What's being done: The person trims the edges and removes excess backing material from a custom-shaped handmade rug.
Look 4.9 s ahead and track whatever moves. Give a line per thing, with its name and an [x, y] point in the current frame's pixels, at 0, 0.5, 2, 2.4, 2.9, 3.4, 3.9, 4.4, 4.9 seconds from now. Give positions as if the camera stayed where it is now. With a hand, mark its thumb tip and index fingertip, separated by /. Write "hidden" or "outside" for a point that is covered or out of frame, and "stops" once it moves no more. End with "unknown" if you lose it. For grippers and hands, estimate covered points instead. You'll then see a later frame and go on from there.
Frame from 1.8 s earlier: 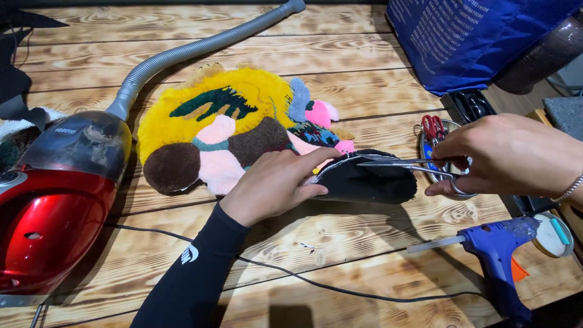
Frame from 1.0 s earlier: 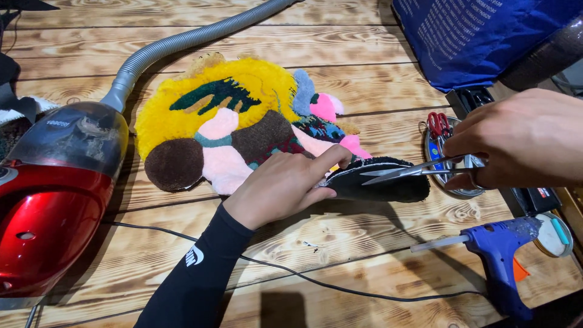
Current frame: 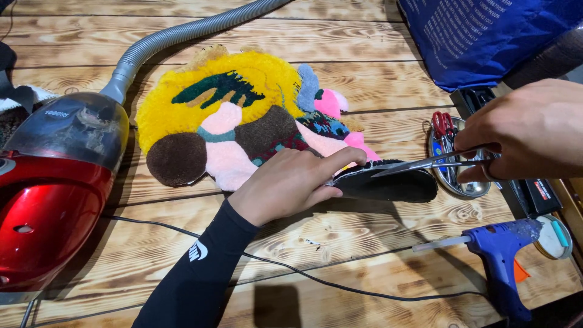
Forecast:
left hand: [340, 195]/[361, 157] [335, 196]/[341, 171] [341, 190]/[364, 158] [341, 189]/[364, 151] [342, 189]/[364, 155] [341, 187]/[367, 148] [341, 187]/[368, 152] [343, 188]/[368, 154] [341, 188]/[362, 152]
right hand: [465, 184]/[476, 162] [459, 182]/[458, 161] [450, 179]/[463, 160] [456, 175]/[468, 153] [459, 172]/[463, 152] [458, 174]/[460, 155] [459, 171]/[467, 151] [460, 171]/[468, 152] [458, 176]/[460, 154]

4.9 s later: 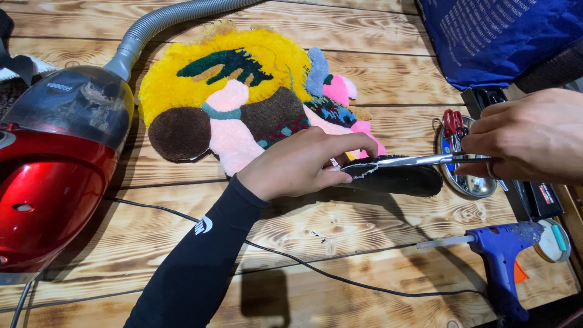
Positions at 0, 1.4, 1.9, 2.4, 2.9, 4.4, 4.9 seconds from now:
right hand: [467, 178]/[470, 156] [469, 165]/[482, 147] [468, 166]/[479, 148] [468, 168]/[483, 150] [464, 165]/[481, 150] [477, 167]/[453, 147] [470, 169]/[491, 154]

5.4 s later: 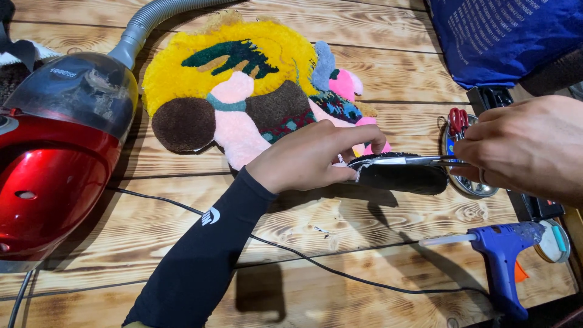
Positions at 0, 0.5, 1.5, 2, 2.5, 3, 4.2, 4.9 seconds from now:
right hand: [467, 177]/[481, 160] [460, 177]/[465, 160] [458, 179]/[467, 162] [456, 185]/[474, 167] [462, 185]/[472, 166] [460, 178]/[476, 162] [459, 183]/[474, 165] [464, 187]/[478, 164]

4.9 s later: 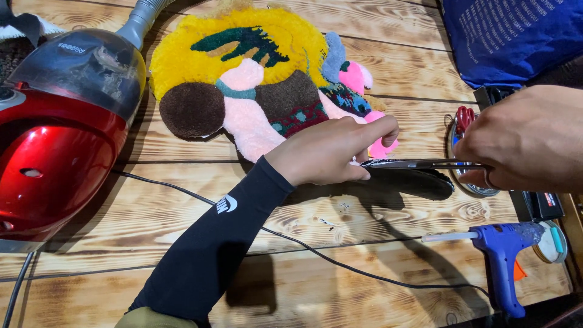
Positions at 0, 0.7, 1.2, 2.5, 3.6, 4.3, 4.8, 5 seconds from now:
colorful tufted rug: [288, 94] [288, 93] [289, 92] [289, 93] [310, 93] [337, 110] [331, 119] [317, 116]
silver metal scissors: [425, 164] [422, 164] [422, 165] [421, 169] [439, 172] [507, 168] [459, 173] [437, 174]
left hand: [368, 179]/[385, 141] [366, 181]/[388, 140] [367, 180]/[391, 140] [366, 184]/[389, 147] [384, 184]/[391, 144] [398, 185]/[420, 167] [387, 189]/[397, 172] [373, 187]/[385, 175]
right hand: [471, 188]/[486, 166] [465, 180]/[482, 168] [463, 182]/[482, 165] [462, 186]/[473, 170] [415, 197]/[427, 182] [479, 204]/[490, 186] [458, 207]/[480, 196] [442, 202]/[459, 194]

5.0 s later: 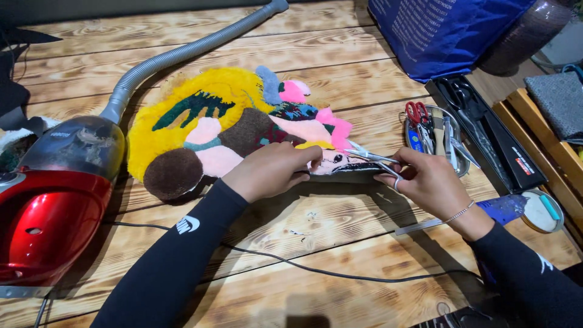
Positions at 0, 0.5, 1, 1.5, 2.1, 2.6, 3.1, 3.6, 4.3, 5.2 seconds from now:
colorful tufted rug: [249, 129] [246, 126] [230, 126] [236, 118] [234, 117] stops
silver metal scissors: [372, 157] [370, 132] [404, 161] [363, 161] [359, 150] stops
left hand: [307, 178]/[313, 165] [307, 175]/[322, 157] [307, 171]/[310, 152] [311, 163]/[319, 146] stops
right hand: [381, 180]/[397, 171] [380, 151]/[392, 139] [414, 200]/[438, 186] [400, 188]/[393, 154] [396, 165]/[393, 148] [397, 149]/[398, 139] [395, 147]/[403, 142] [388, 151]/[403, 144] [394, 152]/[407, 144] [398, 154]/[405, 145]

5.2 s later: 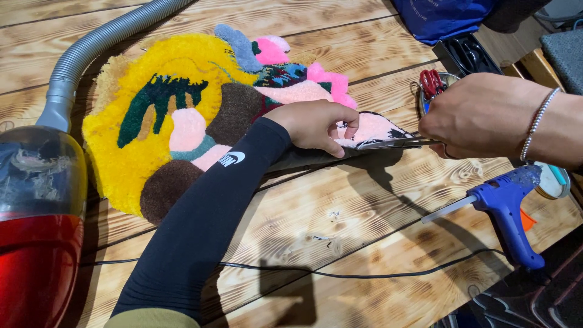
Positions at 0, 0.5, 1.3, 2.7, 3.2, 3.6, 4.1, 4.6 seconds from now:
colorful tufted rug: [237, 107] [237, 106] [237, 106] [241, 107] [241, 108] [240, 108] [243, 109] [251, 107]
silver metal scissors: [395, 143] [394, 144] [398, 141] [392, 142] [389, 142] [386, 142] [372, 144] [373, 146]
right hand: [443, 147]/[451, 136] [437, 142]/[446, 139] [443, 136]/[447, 125] [433, 136]/[438, 128] [428, 134]/[431, 128] [420, 132]/[425, 132] [410, 140]/[414, 138] [415, 143]/[415, 140]

